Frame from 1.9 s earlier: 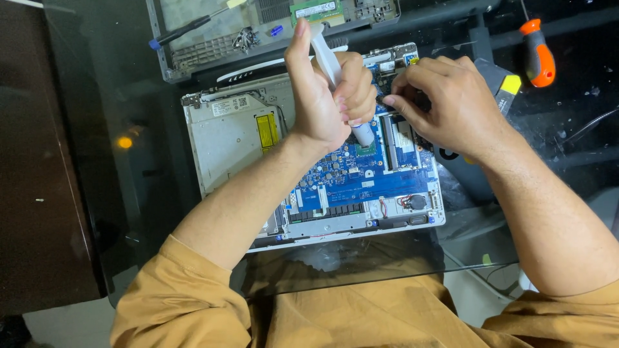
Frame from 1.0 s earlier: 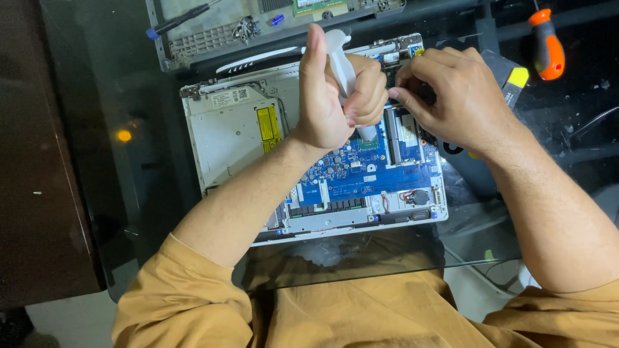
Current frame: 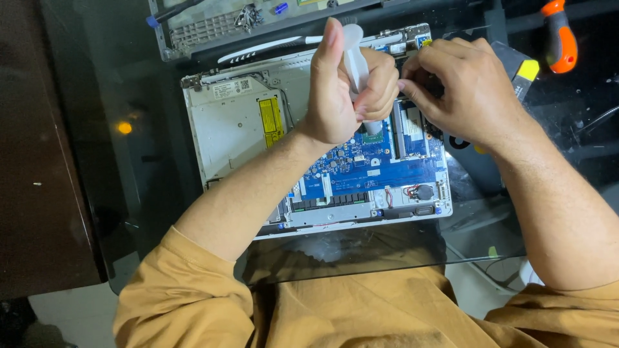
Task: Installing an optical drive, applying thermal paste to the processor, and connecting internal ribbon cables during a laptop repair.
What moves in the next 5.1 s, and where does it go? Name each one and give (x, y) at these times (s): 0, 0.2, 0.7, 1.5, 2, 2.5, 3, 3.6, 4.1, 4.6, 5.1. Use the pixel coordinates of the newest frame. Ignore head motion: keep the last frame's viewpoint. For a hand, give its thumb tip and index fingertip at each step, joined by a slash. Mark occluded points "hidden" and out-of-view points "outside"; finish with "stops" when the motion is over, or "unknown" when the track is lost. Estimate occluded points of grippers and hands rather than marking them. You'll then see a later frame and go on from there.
white thermal paste syringe: (363, 84) (356, 80) (356, 83) (356, 83) (359, 86) (362, 90) (354, 87) (356, 87) (345, 77) (356, 32) (341, 68)
left hand: (331, 31)/(358, 109) (322, 27)/(355, 105) (319, 28)/(352, 107) (316, 29)/(353, 109) (316, 53)/(360, 110) (331, 57)/(363, 114) (318, 52)/(355, 111) (327, 55)/(359, 112) (316, 43)/(353, 102) (368, 47)/outside (365, 87)/(351, 51)
right hand: (399, 84)/(410, 77) (398, 86)/(409, 77) (398, 84)/(409, 77) (398, 84)/(410, 76) (398, 85)/(410, 76) (398, 85)/(409, 78) (397, 85)/(409, 76) (397, 85)/(409, 77) (397, 84)/(408, 74) (411, 89)/(409, 79) (395, 86)/(409, 78)

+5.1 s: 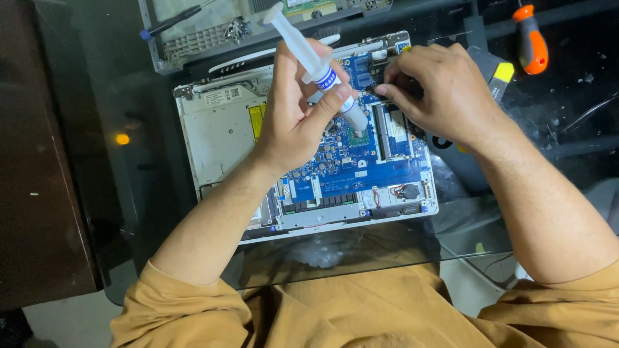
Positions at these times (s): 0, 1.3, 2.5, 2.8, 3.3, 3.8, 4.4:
white thermal paste syringe: (322, 73) (342, 100) (344, 101) (349, 105) (348, 103) (351, 107) (352, 110)
left hand: (345, 90)/(330, 57) (362, 119)/(355, 84) (362, 120)/(357, 82) (362, 121)/(359, 85) (364, 121)/(361, 84) stops

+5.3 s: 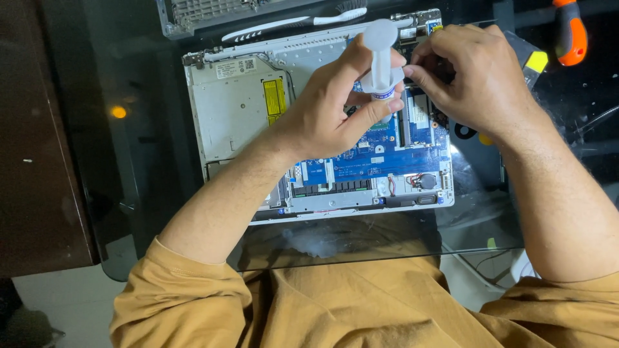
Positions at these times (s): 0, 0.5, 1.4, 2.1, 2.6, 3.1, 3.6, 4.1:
white thermal paste syringe: (382, 85) (383, 89) (381, 81) (374, 73) (372, 71) (374, 73) (378, 80) (379, 80)
left hand: (396, 106)/(399, 67) (397, 108)/(404, 68) (396, 104)/(396, 59) (391, 99)/(390, 52) (392, 98)/(389, 54) (392, 99)/(388, 54) (395, 104)/(393, 56) (397, 104)/(395, 54)

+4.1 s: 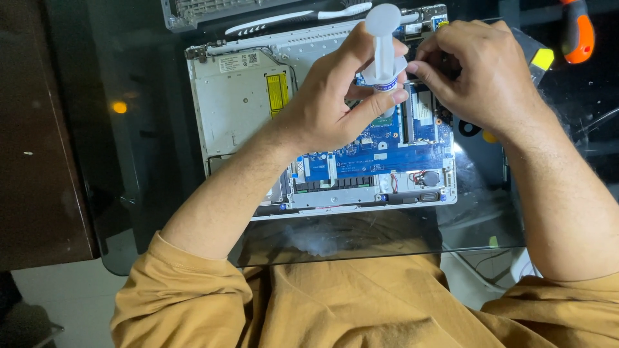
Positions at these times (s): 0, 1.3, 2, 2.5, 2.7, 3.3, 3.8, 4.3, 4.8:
white thermal paste syringe: (384, 74) (383, 76) (369, 54) (381, 68) (379, 62) (384, 69) (378, 64) (380, 68) (350, 32)
left hand: (402, 100)/(400, 49) (399, 99)/(398, 51) (391, 71)/(381, 31) (401, 89)/(392, 45) (401, 86)/(392, 36) (401, 93)/(396, 45) (399, 89)/(393, 46) (398, 89)/(391, 46) (366, 43)/(357, 4)

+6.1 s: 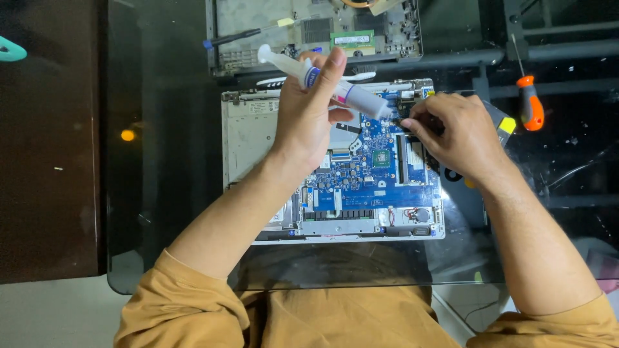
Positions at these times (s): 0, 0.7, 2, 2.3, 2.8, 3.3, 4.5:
white thermal paste syringe: (324, 82) (239, 127) (255, 149) (257, 151) (260, 153) (263, 158) (276, 157)
small blue syringe cap: (316, 50) (316, 50) (339, 155) (337, 158) (339, 160) (346, 167) hidden
left hand: (333, 61)/(328, 83) (244, 116)/(242, 119) (255, 142)/(258, 143) (260, 143)/(264, 144) (266, 147)/(270, 146) (270, 156)/(275, 150) (295, 163)/(264, 111)
right hand: (403, 126)/(414, 121) (362, 106)/(357, 93) (335, 159)/(335, 148) (335, 161)/(334, 150) (338, 161)/(335, 155) (349, 158)/(346, 185) (360, 150)/(355, 181)

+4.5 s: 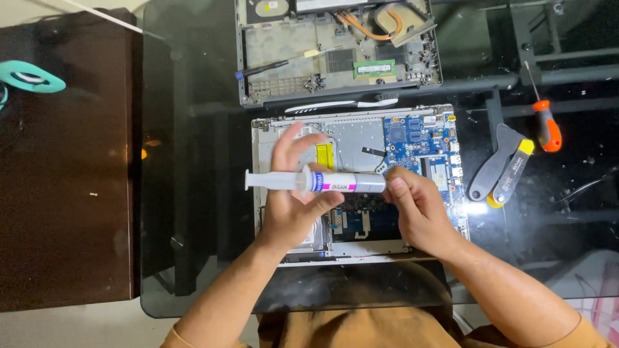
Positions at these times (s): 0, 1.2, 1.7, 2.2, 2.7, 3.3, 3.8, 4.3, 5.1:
white thermal paste syringe: (317, 182) (293, 33) stops
left hand: (341, 189)/(307, 139) (290, 39)/(302, 26) (301, 43)/(309, 9) (304, 153)/(307, 126) (297, 155)/(299, 140) (291, 151)/(292, 138) (290, 152)/(292, 139) (290, 151)/(291, 141) (293, 156)/(294, 146)
right hand: (395, 173)/(388, 203) (400, 157)/(403, 161) (398, 160)/(402, 161) (414, 157)/(388, 149) (411, 162)/(413, 190) (401, 166)/(403, 165) (413, 148)/(408, 151) (434, 141)/(451, 153) (475, 105)/(482, 105)

